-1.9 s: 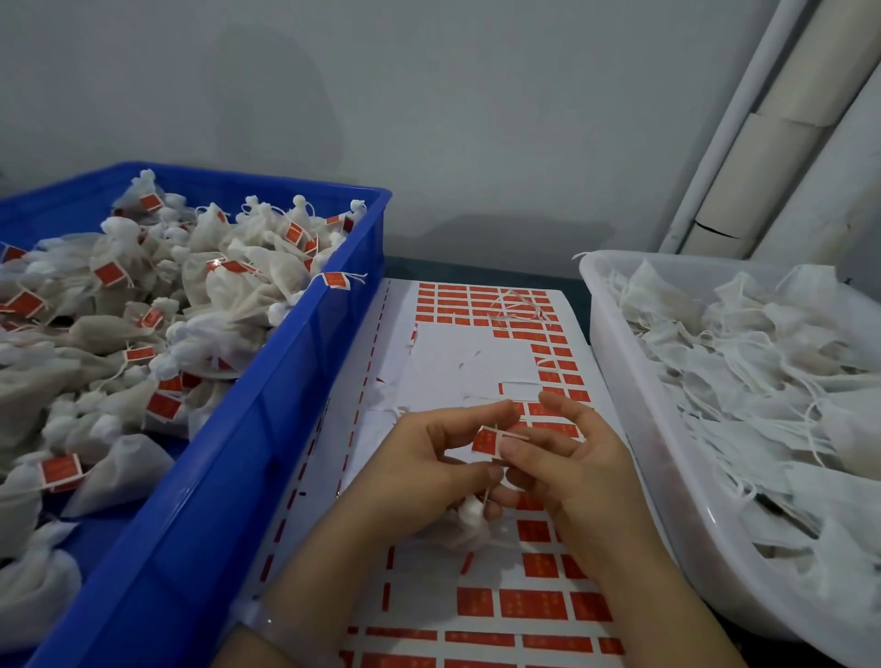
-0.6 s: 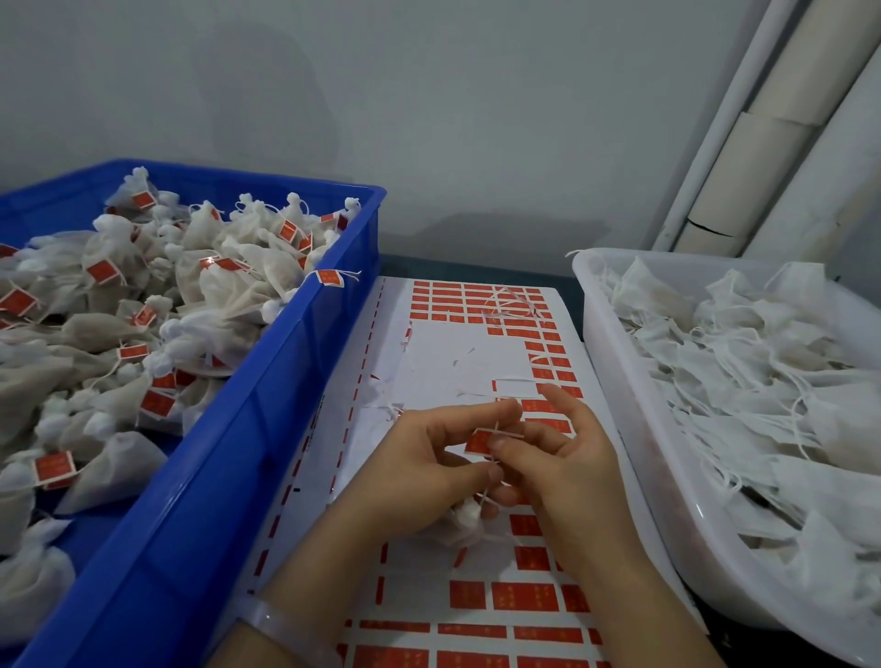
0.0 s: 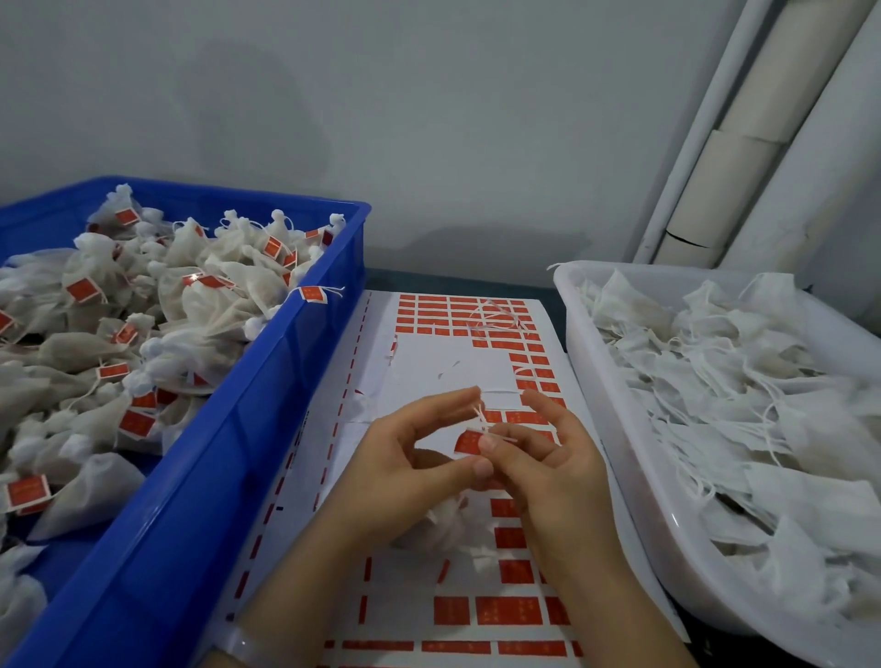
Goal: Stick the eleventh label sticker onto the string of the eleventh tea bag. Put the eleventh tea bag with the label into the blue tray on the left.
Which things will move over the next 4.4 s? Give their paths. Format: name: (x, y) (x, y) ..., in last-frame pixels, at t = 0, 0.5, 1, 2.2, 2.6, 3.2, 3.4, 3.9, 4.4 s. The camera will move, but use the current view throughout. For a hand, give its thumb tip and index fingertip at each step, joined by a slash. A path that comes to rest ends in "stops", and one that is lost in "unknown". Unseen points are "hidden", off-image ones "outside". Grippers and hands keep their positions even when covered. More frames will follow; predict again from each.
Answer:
white tea bag with string: (435, 525) (429, 526) (427, 526) (427, 532) (431, 520) (367, 317) (266, 211) (262, 271) (262, 271)
red label sticker: (472, 443) (466, 444) (468, 449) (467, 450) (462, 436) (340, 218) (314, 166) (325, 300) (325, 300)
left hand: (496, 461)/(487, 385) (470, 456)/(466, 413) (471, 453)/(479, 445) (476, 454)/(482, 434) (454, 431)/(468, 418) (329, 353)/(330, 343) (368, 365)/(364, 348) (387, 372)/(389, 366) (392, 373)/(397, 372)
right hand: (479, 436)/(516, 386) (477, 440)/(509, 397) (480, 451)/(497, 380) (464, 455)/(466, 393) (476, 448)/(462, 437) (337, 224)/(350, 240) (311, 168)/(316, 181) (541, 259)/(541, 242) (678, 337)/(681, 327)

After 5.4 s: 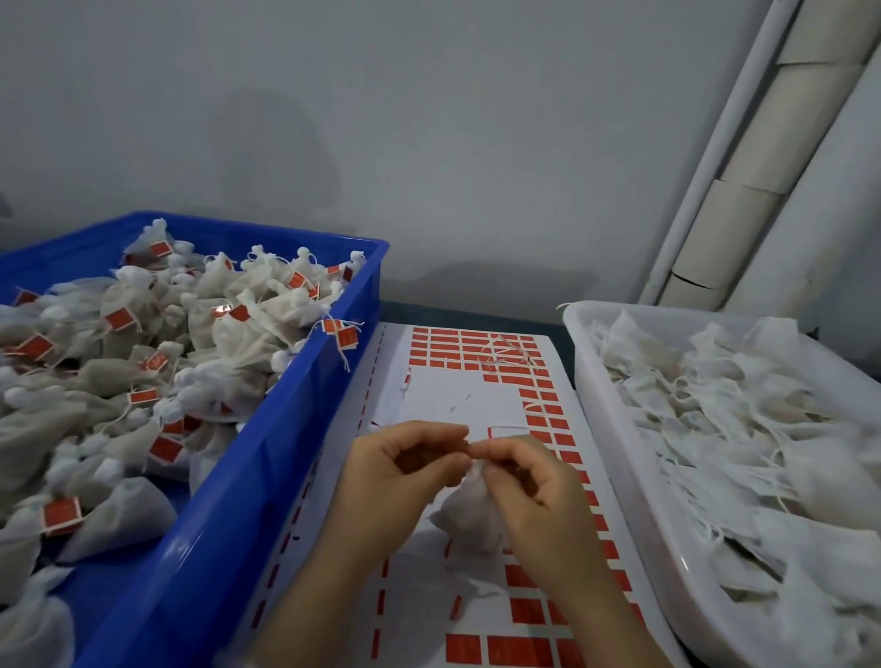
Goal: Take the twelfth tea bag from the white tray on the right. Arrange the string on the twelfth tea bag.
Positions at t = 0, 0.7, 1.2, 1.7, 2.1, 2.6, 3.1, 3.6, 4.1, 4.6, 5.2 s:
white tea bag with string: (468, 512) (477, 534) (478, 522) (474, 537) (463, 512) (467, 442) (478, 529) (493, 510) (482, 513) (488, 538) (470, 529)
left hand: (464, 455)/(472, 430) (401, 426)/(416, 438) (457, 430)/(447, 412) (507, 504)/(485, 470) (506, 509)/(493, 480) (441, 441)/(463, 413) (470, 490)/(489, 480) (476, 486)/(493, 477) (505, 491)/(502, 475) (501, 493)/(509, 486) (486, 477)/(501, 445)
right hand: (479, 455)/(463, 452) (471, 459)/(476, 471) (476, 463)/(481, 460) (494, 458)/(484, 464) (564, 437)/(522, 440) (461, 504)/(450, 495) (490, 493)/(472, 482) (509, 473)/(501, 476) (511, 472)/(486, 492) (502, 483)/(501, 479) (528, 460)/(470, 451)

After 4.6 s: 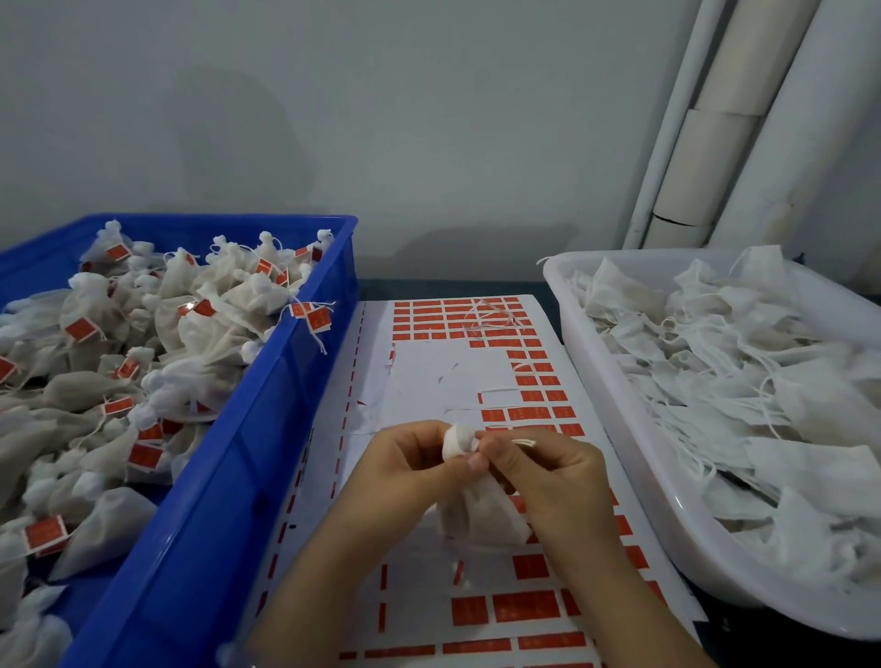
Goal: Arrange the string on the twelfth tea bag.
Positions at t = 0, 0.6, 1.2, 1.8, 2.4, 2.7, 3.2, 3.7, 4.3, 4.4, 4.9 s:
white tea bag with string: (479, 500) (462, 494) (458, 486) (461, 495) (469, 510) (465, 510) (458, 520) (465, 519) (469, 516) (470, 527) (507, 543)
left hand: (487, 454)/(498, 447) (473, 440)/(487, 407) (469, 450)/(476, 455) (461, 443)/(480, 431) (466, 446)/(492, 468) (459, 438)/(481, 454) (455, 455)/(466, 468) (464, 459)/(480, 458) (460, 456)/(469, 452) (467, 459)/(477, 450) (489, 510)/(478, 445)
right hand: (488, 444)/(486, 441) (512, 417)/(454, 416) (461, 453)/(465, 442) (467, 451)/(491, 446) (468, 451)/(463, 440) (458, 454)/(455, 437) (499, 426)/(503, 428) (508, 426)/(479, 408) (492, 435)/(476, 440) (489, 438)/(474, 450) (472, 436)/(461, 468)

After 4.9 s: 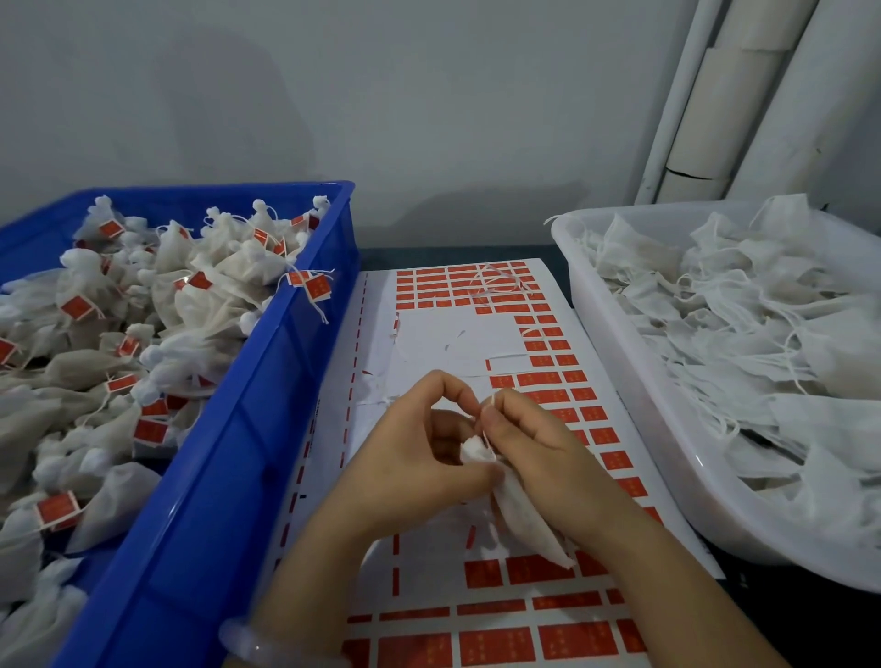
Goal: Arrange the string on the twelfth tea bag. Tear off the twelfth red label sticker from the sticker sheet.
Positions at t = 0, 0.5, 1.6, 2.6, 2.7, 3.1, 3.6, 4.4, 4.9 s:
white tea bag with string: (520, 507) (518, 503) (504, 504) (491, 484) (490, 492) (490, 496) (500, 491) (499, 488) (427, 462)
left hand: (501, 475)/(488, 410) (505, 474)/(500, 431) (467, 457)/(478, 454) (484, 449)/(490, 434) (486, 457)/(493, 448) (486, 445)/(490, 435) (487, 469)/(490, 462) (476, 463)/(481, 464) (425, 389)/(432, 383)
right hand: (481, 401)/(471, 434) (487, 396)/(473, 422) (482, 400)/(472, 430) (525, 375)/(510, 400) (529, 373)/(514, 399) (533, 374)/(498, 382) (501, 402)/(492, 415) (523, 378)/(510, 408) (506, 386)/(505, 399)

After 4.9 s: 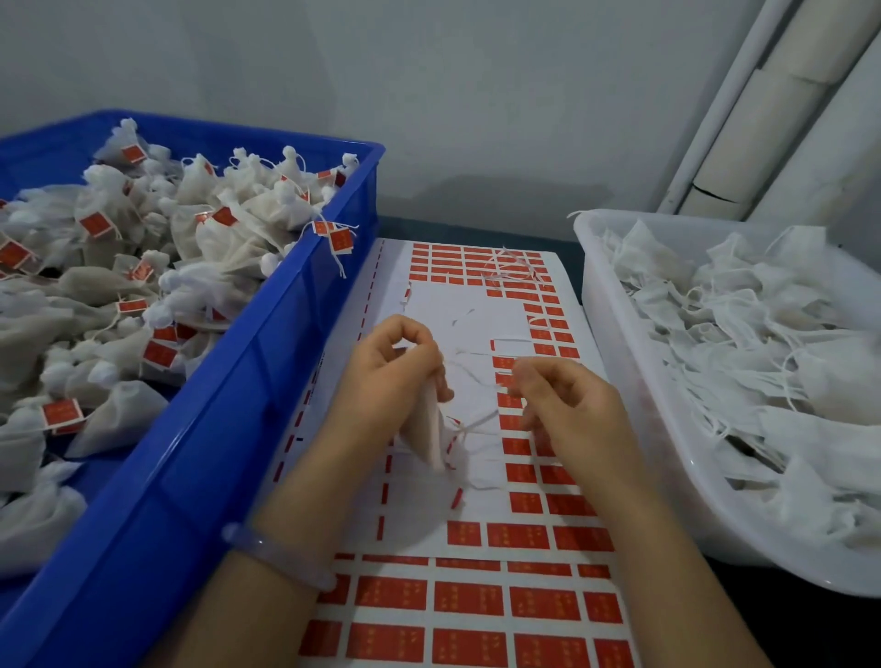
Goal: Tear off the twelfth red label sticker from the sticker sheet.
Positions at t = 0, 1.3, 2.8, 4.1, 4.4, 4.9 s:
right hand: (514, 361)/(510, 374) (443, 492)/(448, 507) (439, 530)/(432, 526) (451, 511)/(443, 512) (455, 483)/(452, 478) (439, 534)/(414, 515)

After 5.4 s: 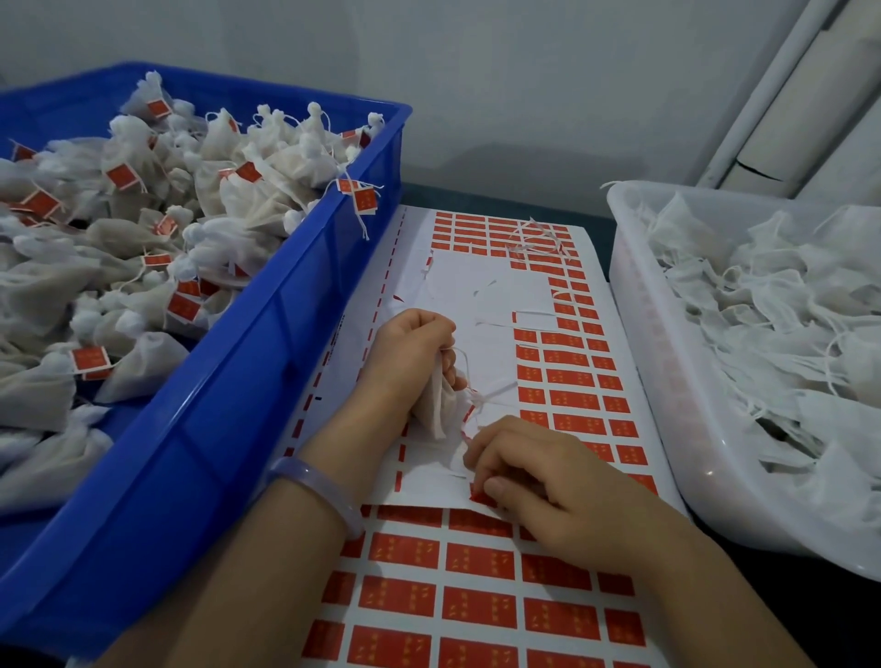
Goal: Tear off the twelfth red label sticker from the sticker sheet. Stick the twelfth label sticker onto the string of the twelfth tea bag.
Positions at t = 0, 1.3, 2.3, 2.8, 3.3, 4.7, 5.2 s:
white tea bag with string: (436, 402) (436, 402) (437, 403) (437, 403) (459, 398) (492, 435) (489, 439)
red label sticker: (482, 494) (482, 494) (479, 501) (554, 467) (571, 384) (526, 338) (520, 345)
left hand: (447, 329)/(459, 329) (448, 329)/(460, 330) (447, 329)/(458, 328) (446, 328)/(457, 330) (476, 338)/(483, 330) (520, 380)/(542, 311) (517, 384)/(543, 316)
right hand: (470, 484)/(464, 491) (455, 507)/(450, 484) (474, 497)/(466, 488) (537, 455)/(543, 462) (572, 390)/(563, 367) (532, 347)/(516, 347) (513, 345)/(512, 355)

